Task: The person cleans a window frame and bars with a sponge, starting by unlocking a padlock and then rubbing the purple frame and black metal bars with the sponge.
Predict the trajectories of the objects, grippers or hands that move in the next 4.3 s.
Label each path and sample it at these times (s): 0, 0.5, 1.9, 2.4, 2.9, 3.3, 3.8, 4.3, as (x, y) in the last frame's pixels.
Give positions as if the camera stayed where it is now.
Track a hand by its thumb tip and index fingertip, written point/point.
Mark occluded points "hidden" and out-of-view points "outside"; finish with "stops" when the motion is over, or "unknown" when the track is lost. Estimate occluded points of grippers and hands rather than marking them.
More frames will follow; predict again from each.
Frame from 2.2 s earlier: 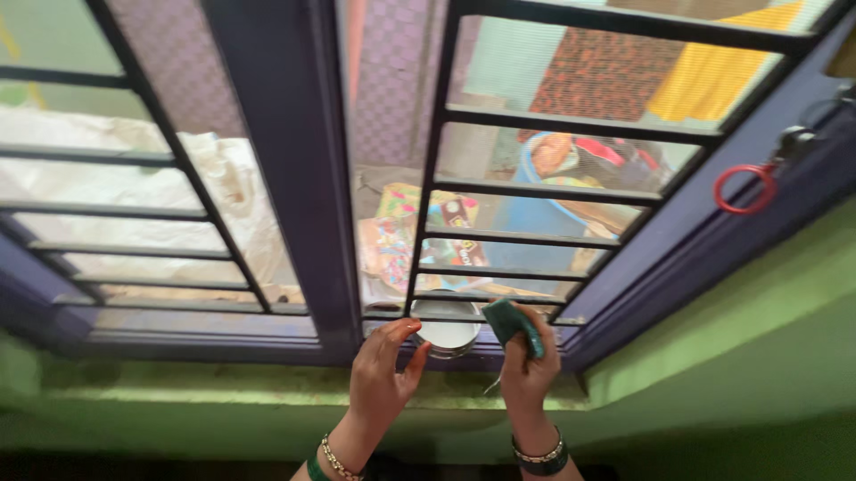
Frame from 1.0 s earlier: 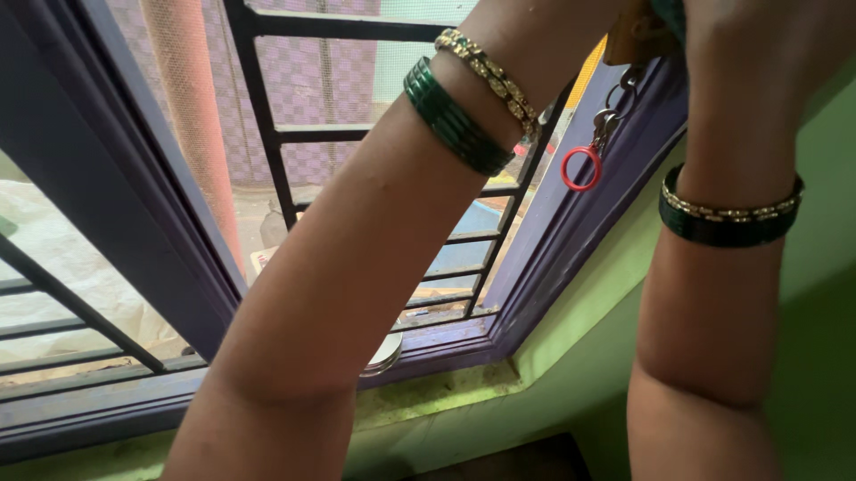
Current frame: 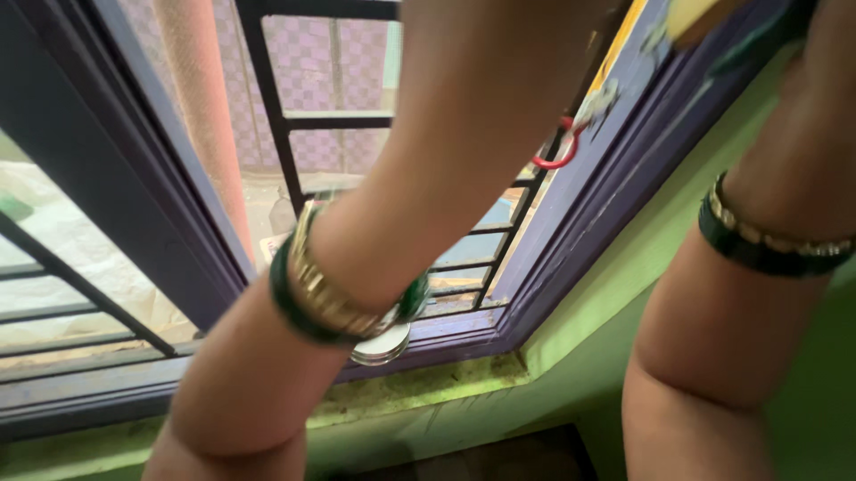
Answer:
green scouring sponge: (762, 43) (420, 221) (208, 429) (54, 468) outside outside outside outside
brass padlock with keys on a red ring: (690, 24) (413, 258) (170, 399) (21, 452) outside outside outside hidden
left hand: (555, 6)/(547, 22) (357, 216)/(401, 220) (89, 408)/(92, 373) outside outside outside outside outside
right hand: (710, 16)/(706, 16) (386, 187)/(395, 181) (190, 367)/(175, 381) (15, 413)/(10, 429) outside outside outside outside

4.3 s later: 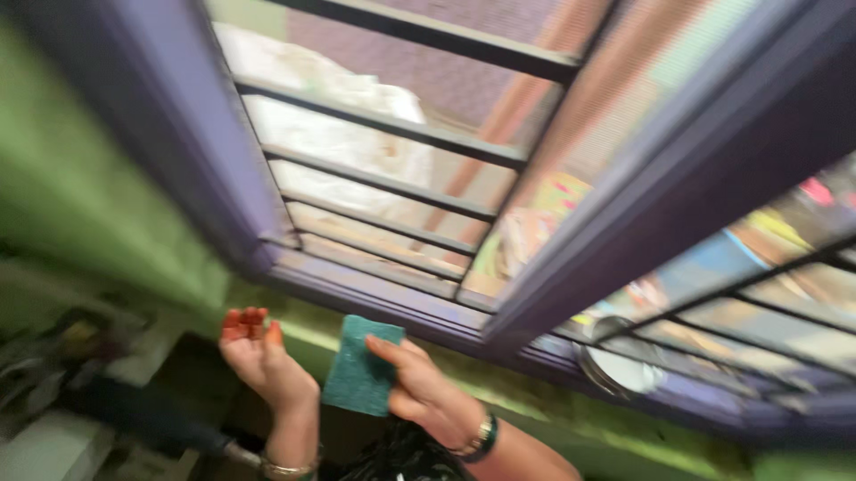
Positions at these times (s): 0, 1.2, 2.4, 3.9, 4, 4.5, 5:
green scouring sponge: (362, 366) outside outside outside outside outside outside
left hand: (272, 323)/(235, 308) (672, 409)/(673, 394) (753, 480)/(797, 470) (774, 467)/(767, 457) (775, 468)/(769, 458) (785, 471)/(761, 458) (802, 468)/(771, 461)
right hand: (371, 339)/(361, 334) outside/(800, 447) outside outside outside outside outside

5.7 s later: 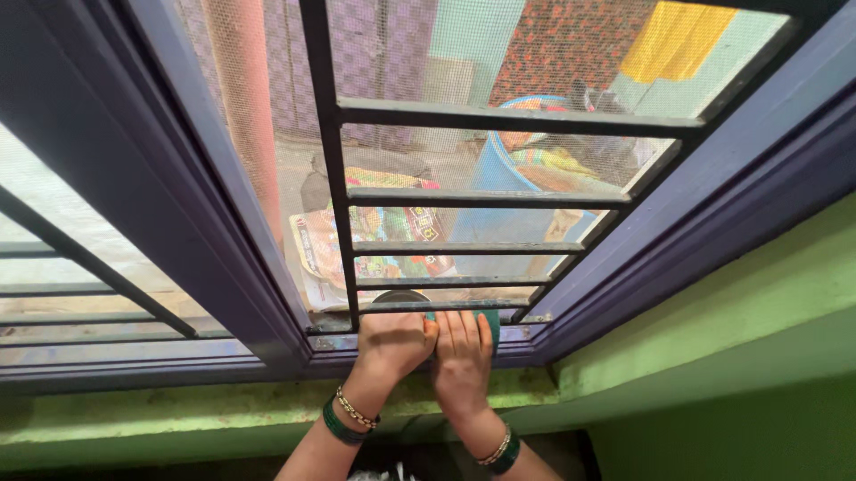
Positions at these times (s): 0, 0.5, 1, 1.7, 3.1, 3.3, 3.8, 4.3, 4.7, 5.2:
green scouring sponge: (464, 330) (468, 331) (460, 343) (430, 308) (456, 307) (443, 306) (469, 301) (481, 308) (584, 344) (536, 301)
left hand: (430, 318)/(416, 329) (427, 319)/(414, 329) (418, 335)/(417, 332) (359, 275)/(369, 284) (359, 275)/(367, 282) (359, 275)/(365, 280) (405, 320)/(405, 308) (440, 301)/(418, 303) (493, 306)/(474, 302) (503, 313)/(492, 309)
right hand: (443, 341)/(444, 310) (448, 340)/(448, 309) (464, 347)/(459, 316) (399, 315)/(393, 297) (410, 306)/(421, 291) (403, 307)/(416, 290) (436, 305)/(439, 285) (472, 324)/(474, 307) (613, 354)/(614, 325) (529, 291)/(524, 280)

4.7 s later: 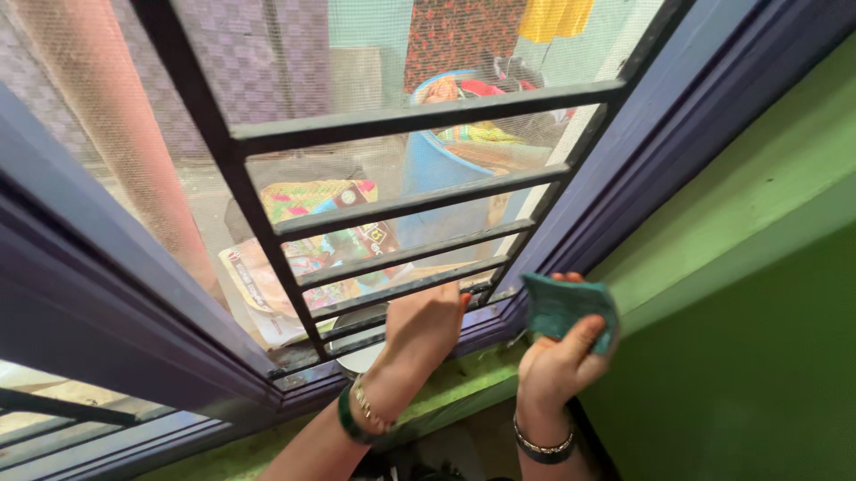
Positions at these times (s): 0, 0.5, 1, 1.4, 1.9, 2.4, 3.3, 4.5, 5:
green scouring sponge: (567, 311) (510, 278) (501, 280) (557, 291) (517, 293) (507, 308) (499, 303) (505, 313) (496, 322)
left hand: (470, 295)/(450, 295) (482, 298)/(469, 297) (482, 300)/(473, 284) (479, 301)/(467, 294) (478, 307)/(462, 301) (480, 305)/(465, 299) (485, 298)/(469, 295) (485, 306)/(480, 294) (485, 307)/(478, 303)
right hand: (597, 315)/(591, 285) (502, 270)/(493, 259) (499, 270)/(497, 258) (563, 293)/(567, 268) (522, 281)/(526, 265) (507, 289)/(515, 281) (485, 293)/(503, 303) (513, 324)/(505, 288) (501, 333)/(498, 296)

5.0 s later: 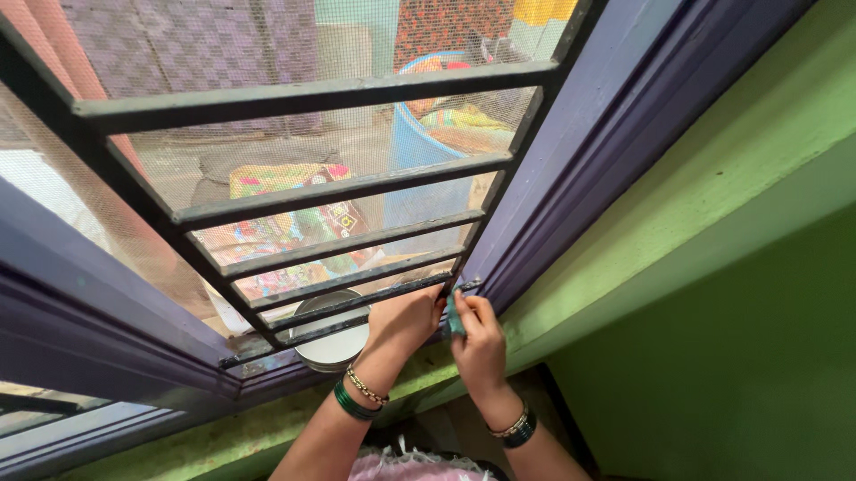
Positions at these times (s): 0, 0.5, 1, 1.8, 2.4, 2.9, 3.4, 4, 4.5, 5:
green scouring sponge: (456, 314) (466, 299) (475, 299) (503, 309) (382, 311) (392, 295) (397, 297) (393, 276) (388, 281) (322, 304)
left hand: (445, 298)/(439, 294) (445, 299)/(441, 291) (447, 300)/(441, 292) (446, 301)/(440, 295) (317, 314)/(270, 314) (289, 293)/(277, 279) (287, 294)/(283, 304) (282, 290)/(277, 305) stops
right hand: (462, 325)/(458, 287) (471, 308)/(476, 276) (476, 301)/(479, 278) (498, 285)/(502, 276) (387, 304)/(393, 275) (412, 288)/(395, 258) (420, 282)/(396, 253) (413, 287)/(379, 250) (388, 291)/(359, 263) (320, 322)/(286, 295)

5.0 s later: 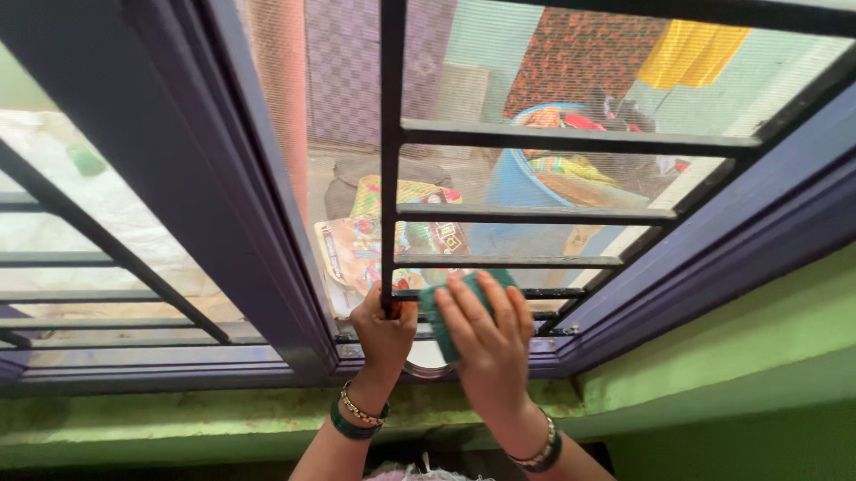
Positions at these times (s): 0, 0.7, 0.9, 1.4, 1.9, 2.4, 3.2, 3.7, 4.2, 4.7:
green scouring sponge: (461, 307) (427, 328) (428, 336) (427, 330) (434, 337) (445, 330) (444, 345) (450, 349) (452, 349) (580, 340)
left hand: (407, 290)/(399, 301) (378, 307)/(406, 293) (385, 309)/(402, 290) (385, 310)/(401, 303) (388, 310)/(397, 315) (395, 308)/(402, 315) (387, 311)/(395, 317) (382, 310)/(388, 318) (381, 311)/(389, 316) (373, 305)/(372, 268)
right hand: (454, 323)/(437, 291) (421, 337)/(405, 306) (434, 335)/(416, 308) (418, 339)/(404, 310) (432, 351)/(414, 321) (440, 345)/(423, 312) (437, 360)/(428, 332) (447, 358)/(444, 330) (454, 361)/(441, 331) (570, 345)/(573, 328)

